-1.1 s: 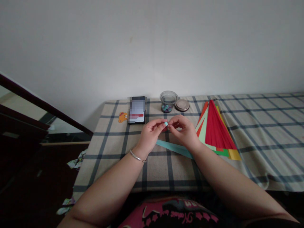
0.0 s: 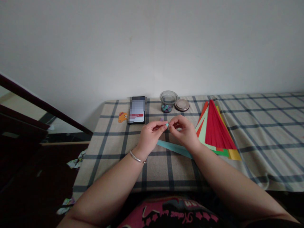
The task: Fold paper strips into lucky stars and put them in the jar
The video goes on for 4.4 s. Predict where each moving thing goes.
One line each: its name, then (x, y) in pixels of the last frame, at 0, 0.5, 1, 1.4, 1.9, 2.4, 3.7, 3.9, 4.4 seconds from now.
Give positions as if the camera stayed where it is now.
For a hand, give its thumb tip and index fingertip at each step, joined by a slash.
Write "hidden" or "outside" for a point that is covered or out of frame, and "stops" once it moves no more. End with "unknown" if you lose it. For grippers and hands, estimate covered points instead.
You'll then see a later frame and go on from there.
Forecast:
light blue paper star: (167, 125) (167, 125) (167, 125) (166, 125) (166, 124) (166, 123) (177, 99) (173, 100) hidden
left hand: (167, 126)/(167, 123) (166, 125)/(168, 121) (165, 125)/(165, 122) (164, 124)/(165, 125) (166, 126)/(166, 123) (164, 124)/(165, 121) (157, 119)/(158, 120) (153, 117)/(155, 118) (151, 117)/(153, 117)
right hand: (169, 126)/(170, 126) (169, 123)/(168, 123) (169, 125)/(169, 126) (169, 126)/(168, 127) (169, 125)/(169, 126) (168, 125)/(167, 124) (175, 101)/(178, 100) (172, 102)/(175, 101) (175, 103)/(177, 102)

